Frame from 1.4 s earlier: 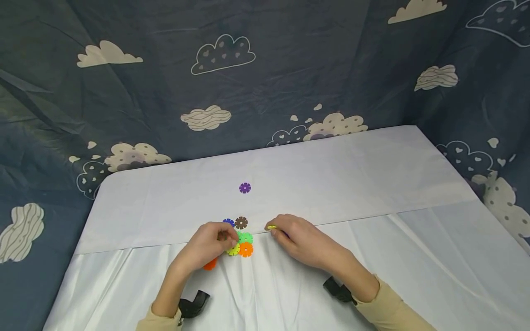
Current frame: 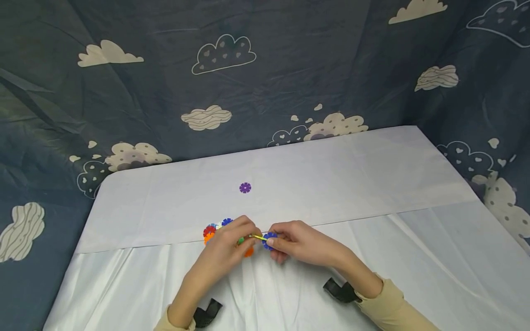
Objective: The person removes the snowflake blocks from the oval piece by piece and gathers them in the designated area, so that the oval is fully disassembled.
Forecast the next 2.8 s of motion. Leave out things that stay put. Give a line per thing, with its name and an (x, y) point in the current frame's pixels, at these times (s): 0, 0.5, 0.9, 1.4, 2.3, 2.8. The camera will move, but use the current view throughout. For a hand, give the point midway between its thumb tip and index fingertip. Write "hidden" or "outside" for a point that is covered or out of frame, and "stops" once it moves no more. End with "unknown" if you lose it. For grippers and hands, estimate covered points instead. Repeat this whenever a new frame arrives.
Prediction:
blue snowflake block: (269, 241) (271, 242) (271, 240) (271, 245) (271, 229) (269, 227)
yellow-green snowflake block: (259, 237) (261, 240) (261, 238) (260, 242) (246, 228) (246, 236)
left hand: (267, 240) (268, 238) (268, 238) (269, 244) (255, 226) (249, 228)
right hand: (276, 245) (279, 246) (280, 246) (280, 248) (279, 232) (277, 228)

